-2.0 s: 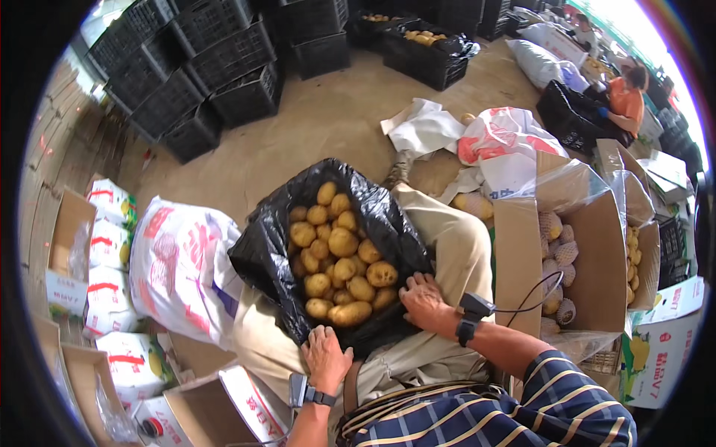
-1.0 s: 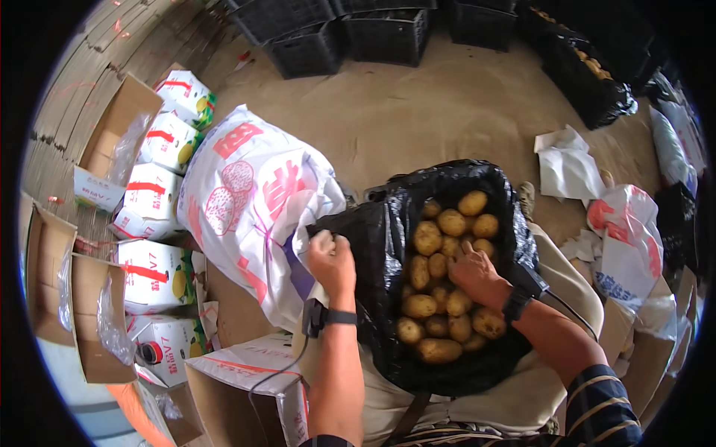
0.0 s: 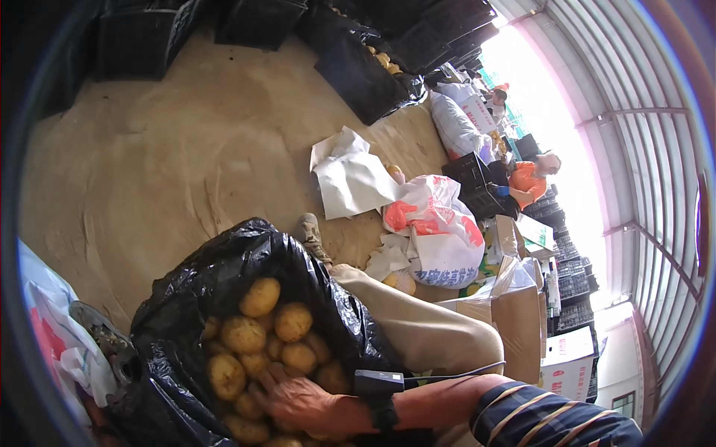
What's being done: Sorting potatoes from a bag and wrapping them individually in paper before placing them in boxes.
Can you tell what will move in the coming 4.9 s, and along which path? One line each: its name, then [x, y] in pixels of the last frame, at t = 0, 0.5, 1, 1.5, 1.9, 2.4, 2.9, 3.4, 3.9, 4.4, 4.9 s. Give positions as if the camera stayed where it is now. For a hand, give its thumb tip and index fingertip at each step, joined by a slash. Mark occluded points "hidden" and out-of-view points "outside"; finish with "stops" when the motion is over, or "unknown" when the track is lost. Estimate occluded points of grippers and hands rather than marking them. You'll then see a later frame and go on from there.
large yellow potato: hidden hidden [464, 413] [483, 388] [478, 377] [499, 398] outside outside outside outside [436, 423]
lilac foam net sleeve: hidden hidden hidden hidden hidden outside outside [316, 414] outside outside [446, 416]
lilac foam net sleeve: hidden hidden hidden hidden hidden outside outside [303, 417] [360, 441] outside [457, 445]
left hand: [91, 395]/[90, 393] [95, 409]/[92, 405] [101, 416]/[98, 415] [91, 401]/[90, 403] [84, 403]/[80, 403] outside outside/[393, 446] [303, 439]/[310, 425] outside/[349, 441] outside [456, 436]/[462, 430]
right hand: [278, 407]/[254, 383] [272, 406]/[259, 389] [500, 417]/[435, 383] [527, 371]/[450, 366] [515, 363]/[451, 351] [528, 389]/[472, 372] outside/[440, 429] outside/[401, 431] outside outside [453, 403]/[416, 412]

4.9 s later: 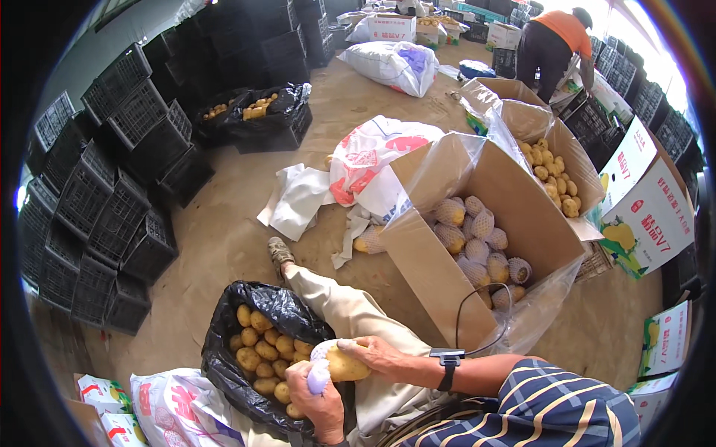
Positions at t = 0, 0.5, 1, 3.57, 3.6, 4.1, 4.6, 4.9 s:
large yellow potato: [342, 361] [421, 287] [468, 255] hidden hidden hidden hidden hidden
round yellow potato: hidden hidden hidden [314, 393] [314, 391] [376, 311] hidden hidden
lilac foam net sleeve: [323, 353] [421, 285] [467, 254] hidden hidden hidden hidden hidden
lilac foam net sleeve: [318, 379] [396, 366] [365, 363] [302, 364] [300, 368] [375, 303] hidden hidden
left hand: [322, 371]/[313, 365] [399, 361]/[395, 347] [375, 367]/[372, 364] [297, 404]/[306, 383] [296, 402]/[305, 382] [392, 347]/[356, 328] [302, 395]/[290, 389] [317, 396]/[304, 388]
right hand: [338, 341]/[337, 353] [435, 276]/[427, 263] [468, 259]/[466, 232] [297, 366]/[294, 358] [296, 373]/[290, 363] [372, 316]/[380, 282] [461, 250]/[455, 252] [415, 257]/[410, 248]

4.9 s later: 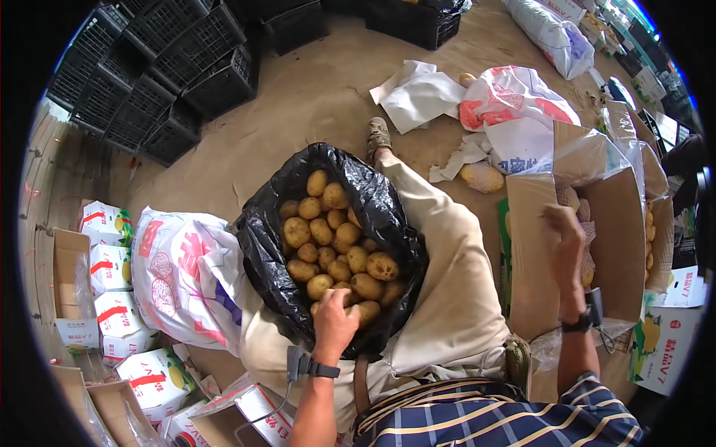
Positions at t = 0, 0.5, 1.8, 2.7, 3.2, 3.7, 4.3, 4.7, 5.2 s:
long yellow potato: [366, 313] hidden [372, 314] [329, 308] [362, 302] [373, 323] [399, 291] [444, 266] [593, 234]
lilac foam net sleeve: hidden hidden hidden [235, 278] [337, 289] [354, 286] [358, 270] [434, 259] [590, 236]
lilac foam net sleeve: hidden hidden hidden [226, 265] [345, 269] [387, 265] stops
left hand: [358, 307]/[347, 293] [365, 314]/[366, 308] [242, 292]/[242, 290] [227, 282]/[217, 277] [336, 291]/[326, 277] [351, 298]/[354, 276] [358, 276]/[353, 275] [452, 292]/[455, 282] [379, 297]/[373, 284]
right hand: [547, 224]/[547, 212] [392, 274]/[387, 263] [376, 318]/[385, 309] [346, 325]/[328, 282] [363, 322]/[359, 281] [388, 308]/[358, 309] [403, 287]/[386, 274] [453, 254]/[428, 258] [580, 250]/[594, 237]

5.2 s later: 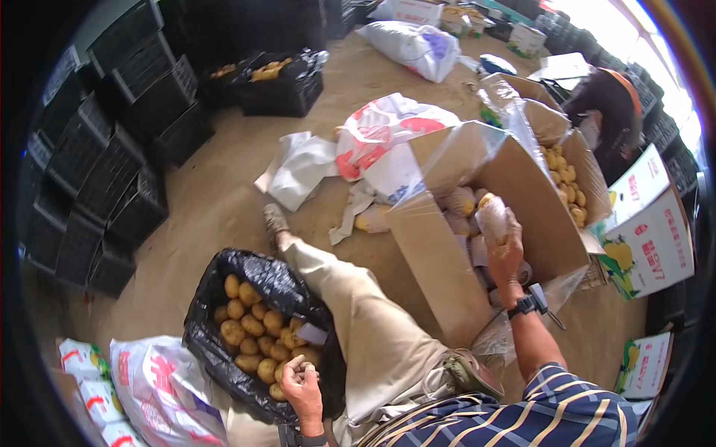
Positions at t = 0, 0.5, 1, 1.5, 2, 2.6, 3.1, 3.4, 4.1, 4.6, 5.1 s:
spotted yellow potato: [292, 330] [292, 330] [292, 330] [306, 329] [256, 343] [264, 374] [292, 380] [305, 387] [385, 334] [452, 277] hidden
lilac foam net sleeve: [312, 334] [312, 334] [312, 334] [312, 334] [312, 334] [293, 330] [273, 365] [297, 368] [287, 362] [450, 270] hidden
left hand: [311, 364]/[303, 356] [252, 379]/[245, 375] [241, 359]/[234, 353] [246, 331]/[225, 322] [262, 346]/[255, 335] [264, 372]/[259, 358] [311, 386]/[284, 362] [288, 391]/[290, 371] [281, 371]/[288, 358] [428, 345]/[411, 313] [262, 384]/[253, 377]
right hand: [488, 240]/[498, 220] [339, 300]/[332, 286] [288, 352]/[282, 339] [320, 342]/[301, 323] [258, 340]/[268, 333] [306, 330]/[300, 322] [279, 365]/[276, 352] [297, 371]/[285, 364] [296, 381]/[287, 366] [460, 294]/[465, 258] [352, 330]/[348, 313]

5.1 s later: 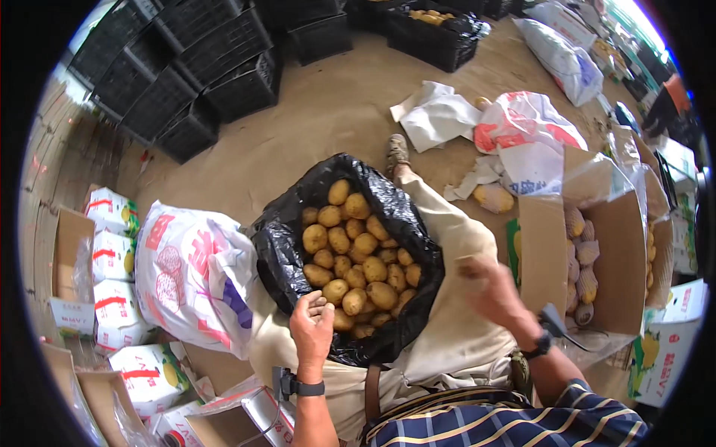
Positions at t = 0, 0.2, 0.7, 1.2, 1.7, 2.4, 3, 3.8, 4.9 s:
oval yellow potato: [383, 295] [383, 295] [383, 296] [384, 298] [388, 300] [372, 291] [387, 323] [400, 331] [615, 228]
lilac foam net sleeve: hidden hidden hidden hidden hidden [223, 278] [358, 291] [390, 301] [615, 225]
left hand: [331, 305]/[322, 293] [304, 293]/[294, 284] [326, 241]/[311, 231] [240, 300]/[240, 301] [254, 308]/[251, 304] [229, 282]/[219, 281] [357, 304]/[350, 293] [374, 298]/[379, 292] [406, 305]/[402, 291]
right hand: [462, 288]/[464, 269] [386, 301]/[387, 285] [382, 312]/[376, 284] [387, 312]/[380, 285] [391, 319]/[384, 289] [364, 293]/[379, 269] [382, 334]/[368, 288] [418, 322]/[390, 314] [607, 233]/[622, 224]

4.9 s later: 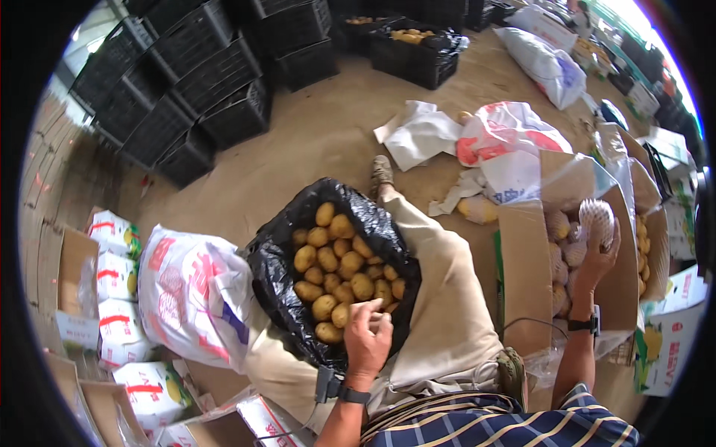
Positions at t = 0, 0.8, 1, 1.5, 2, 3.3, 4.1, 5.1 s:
oblong yellow potato: [341, 227] [341, 227] [341, 227] [335, 232] [328, 305] [370, 311] [387, 288] hidden
lilac foam net sleeve: hidden hidden hidden hidden [229, 303] [341, 300] [379, 278] hidden
lilac foam net sleeve: hidden hidden hidden hidden [224, 287] [334, 323] hidden [385, 310]
left hand: [387, 316]/[382, 302] [230, 312]/[232, 312] [250, 321]/[247, 317] [253, 324]/[252, 325] [219, 293]/[215, 287] [337, 298]/[353, 292] [387, 295]/[379, 291] [328, 317]/[324, 310]
right hand: [588, 232]/[604, 221] [349, 240]/[337, 224] [354, 236]/[337, 223] [349, 236]/[337, 223] [331, 308]/[331, 284] [389, 296]/[362, 315] [396, 285]/[389, 274] [552, 221]/[554, 215]

